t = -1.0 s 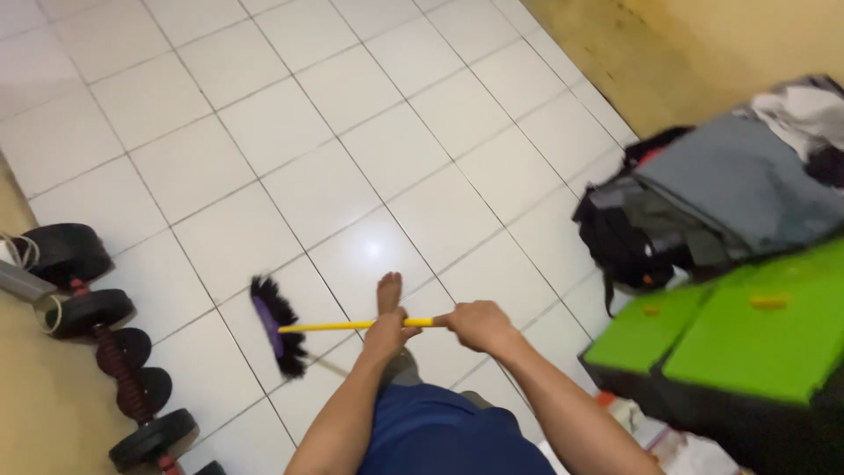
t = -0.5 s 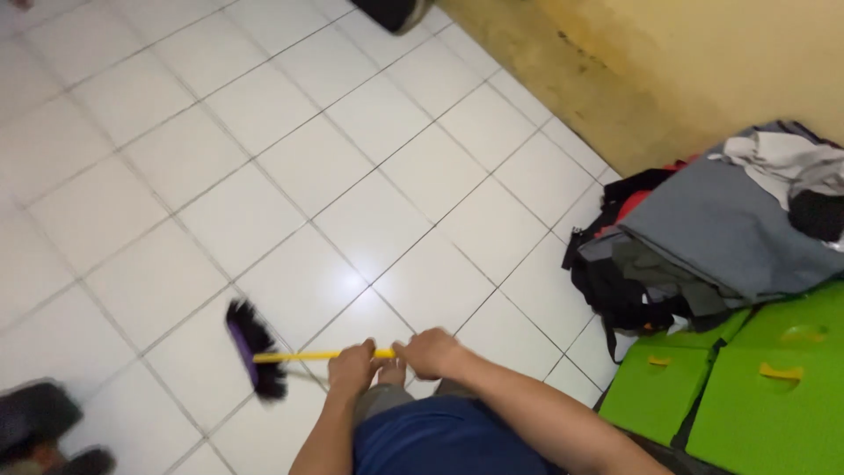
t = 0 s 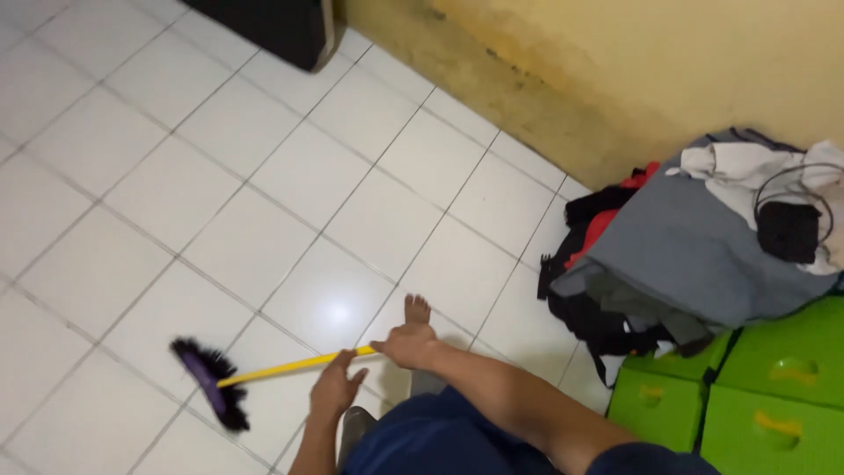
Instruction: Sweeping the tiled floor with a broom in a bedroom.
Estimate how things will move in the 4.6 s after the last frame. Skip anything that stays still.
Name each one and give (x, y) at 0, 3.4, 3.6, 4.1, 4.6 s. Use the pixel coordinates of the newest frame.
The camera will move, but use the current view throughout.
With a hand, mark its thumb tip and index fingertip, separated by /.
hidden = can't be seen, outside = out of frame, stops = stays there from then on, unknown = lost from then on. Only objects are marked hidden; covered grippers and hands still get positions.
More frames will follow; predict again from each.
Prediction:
purple broom with yellow handle: (277, 369) (146, 217) (30, 244) outside outside
left hand: (363, 367)/(349, 354) (98, 421)/(105, 429) (56, 399)/(68, 405) (83, 444)/(100, 442) (330, 401)/(340, 394)
right hand: (382, 351)/(373, 350) (241, 187)/(235, 175) (103, 163)/(103, 158) outside outside

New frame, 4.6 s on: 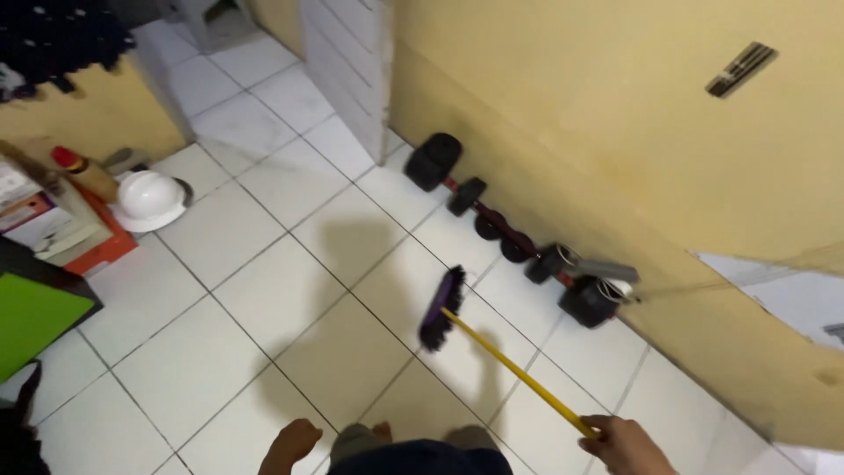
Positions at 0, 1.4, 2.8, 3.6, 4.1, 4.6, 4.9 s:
purple broom with yellow handle: (498, 356) (256, 12) hidden hidden outside outside outside
gray plastic stool: (208, 18) (208, 18) (210, 32) (183, 34) outside outside outside
left hand: (325, 431)/(317, 432) (186, 134)/(187, 143) outside outside outside outside outside
right hand: (582, 441)/(585, 422) (302, 30)/(313, 34) unknown

